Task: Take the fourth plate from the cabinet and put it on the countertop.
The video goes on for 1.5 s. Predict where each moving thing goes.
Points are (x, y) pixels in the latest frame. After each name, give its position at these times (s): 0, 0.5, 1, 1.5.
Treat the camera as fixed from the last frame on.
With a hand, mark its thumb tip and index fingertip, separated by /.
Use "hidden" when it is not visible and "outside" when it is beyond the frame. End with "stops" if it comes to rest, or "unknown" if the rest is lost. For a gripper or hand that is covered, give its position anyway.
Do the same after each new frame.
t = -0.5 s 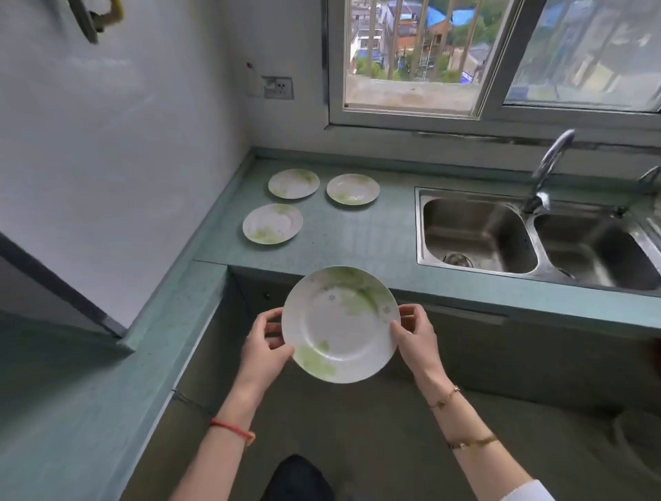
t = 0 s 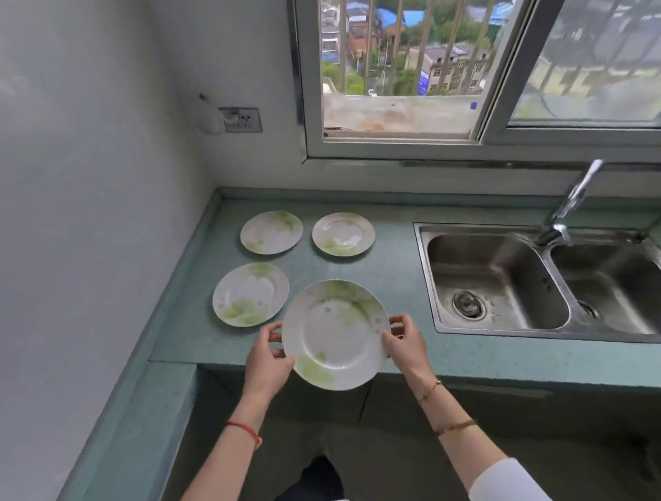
white plate with green floral pattern: (336, 335) (332, 294) stops
left hand: (293, 359)/(285, 325) (299, 308)/(295, 289) (305, 306)/(303, 290) (306, 306)/(300, 290)
right hand: (382, 330)/(385, 323) (369, 294)/(372, 292) stops

